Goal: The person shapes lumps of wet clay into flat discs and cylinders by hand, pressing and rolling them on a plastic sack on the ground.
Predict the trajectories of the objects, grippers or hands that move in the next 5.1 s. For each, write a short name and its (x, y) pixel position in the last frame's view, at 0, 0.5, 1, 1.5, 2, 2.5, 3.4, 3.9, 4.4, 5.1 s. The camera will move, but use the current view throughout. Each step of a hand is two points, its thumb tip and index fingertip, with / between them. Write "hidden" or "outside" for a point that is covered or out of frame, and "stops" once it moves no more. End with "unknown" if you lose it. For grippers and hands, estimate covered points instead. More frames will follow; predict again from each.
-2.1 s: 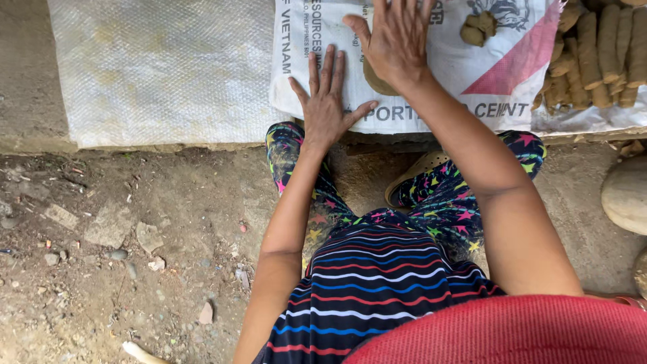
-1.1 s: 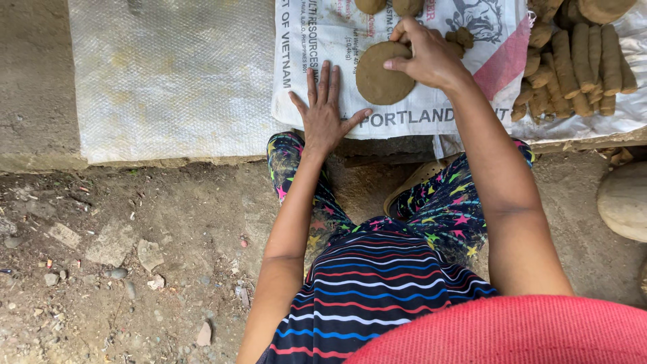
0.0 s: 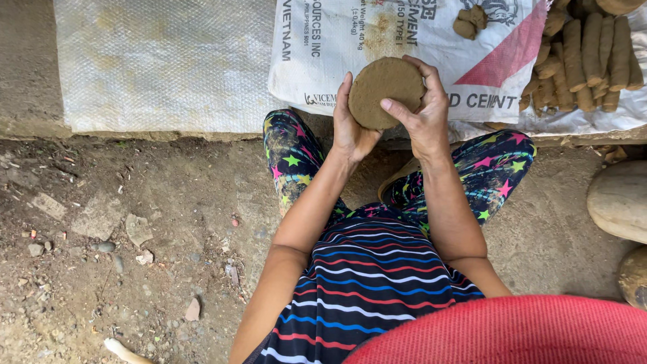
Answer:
flat round clay disc: (386, 93) (385, 100) (383, 102) (385, 101) (385, 103) (389, 119) (389, 125) (382, 56) (385, 39) (393, 61)
left hand: (344, 79)/(381, 72) (345, 87)/(379, 81) (342, 90)/(375, 83) (350, 86)/(384, 78) (356, 93)/(390, 85) (357, 103)/(390, 96) (363, 109)/(398, 101) (342, 48)/(381, 41) (350, 23)/(386, 19) (361, 40)/(397, 37)
right hand: (382, 103)/(406, 60) (379, 102)/(400, 71) (379, 101)/(397, 73) (401, 145)/(417, 78) (397, 146)/(411, 122) (410, 148)/(420, 96) (410, 157)/(419, 141) (407, 140)/(420, 135) (392, 81)/(426, 12) (429, 53)/(430, 40)

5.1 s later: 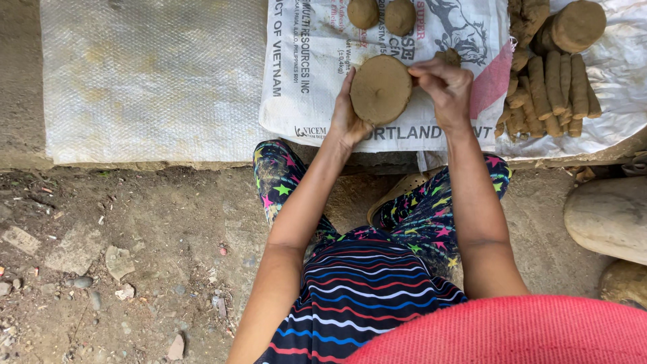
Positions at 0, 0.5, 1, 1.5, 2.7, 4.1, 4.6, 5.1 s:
left hand: (350, 71)/(382, 69) (345, 80)/(376, 72) (349, 87)/(370, 76) (350, 94)/(374, 82) (343, 73)/(374, 69) (345, 80)/(361, 73) (346, 80)/(361, 72) (359, 103)/(385, 90)
right hand: (412, 84)/(413, 72) (381, 98)/(425, 47) (371, 103)/(416, 41) (378, 85)/(404, 58) (374, 85)/(374, 60) (368, 86)/(403, 49) (376, 86)/(409, 48) (387, 99)/(404, 70)

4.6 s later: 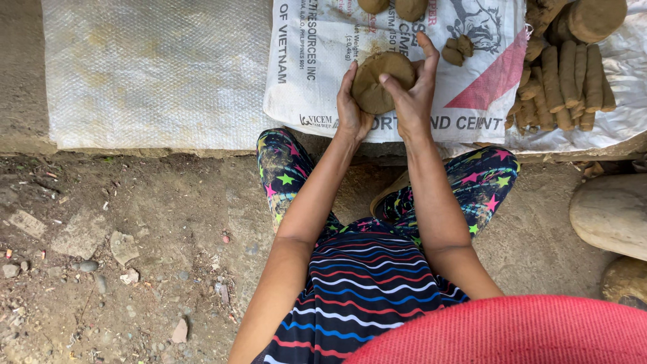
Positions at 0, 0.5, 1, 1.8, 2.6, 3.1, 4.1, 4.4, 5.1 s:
flat round clay disc: (383, 83) (391, 93) (385, 96) (384, 99) (394, 99) (393, 108) (381, 118) (384, 124) (381, 99)
left hand: (351, 70)/(366, 61) (365, 94)/(391, 81) (362, 100)/(387, 87) (350, 90)/(378, 68) (370, 109)/(391, 83) (367, 123)/(390, 97) (392, 155)/(379, 130) (392, 163)/(387, 137) (343, 83)/(369, 63)
right hand: (382, 77)/(417, 37) (394, 90)/(412, 60) (408, 83)/(409, 67) (401, 99)/(400, 74) (390, 109)/(416, 64) (416, 85)/(415, 73) (392, 148)/(410, 88) (412, 117)/(418, 98) (381, 104)/(408, 58)

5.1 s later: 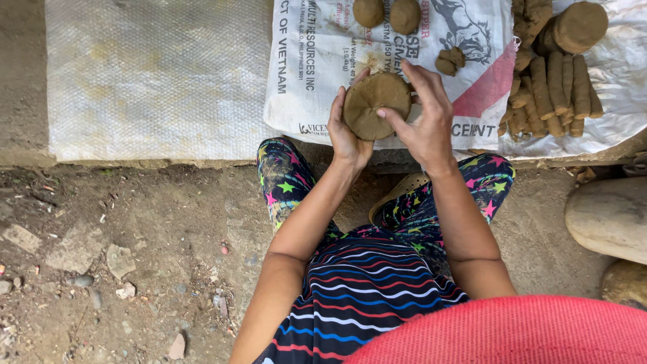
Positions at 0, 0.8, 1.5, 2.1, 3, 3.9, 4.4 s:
flat round clay disc: (377, 106) (378, 117) (377, 116) (372, 101) (384, 76) stops
left hand: (340, 91)/(365, 71) (340, 113)/(369, 91) (336, 110)/(363, 93) (338, 101)/(361, 77) (358, 57)/(383, 44) stops
right hand: (377, 111)/(402, 66) (404, 96)/(398, 86) (387, 109)/(394, 89) (375, 103)/(395, 78) (363, 69)/(394, 36) (373, 63)/(384, 49) (381, 57)/(384, 47)

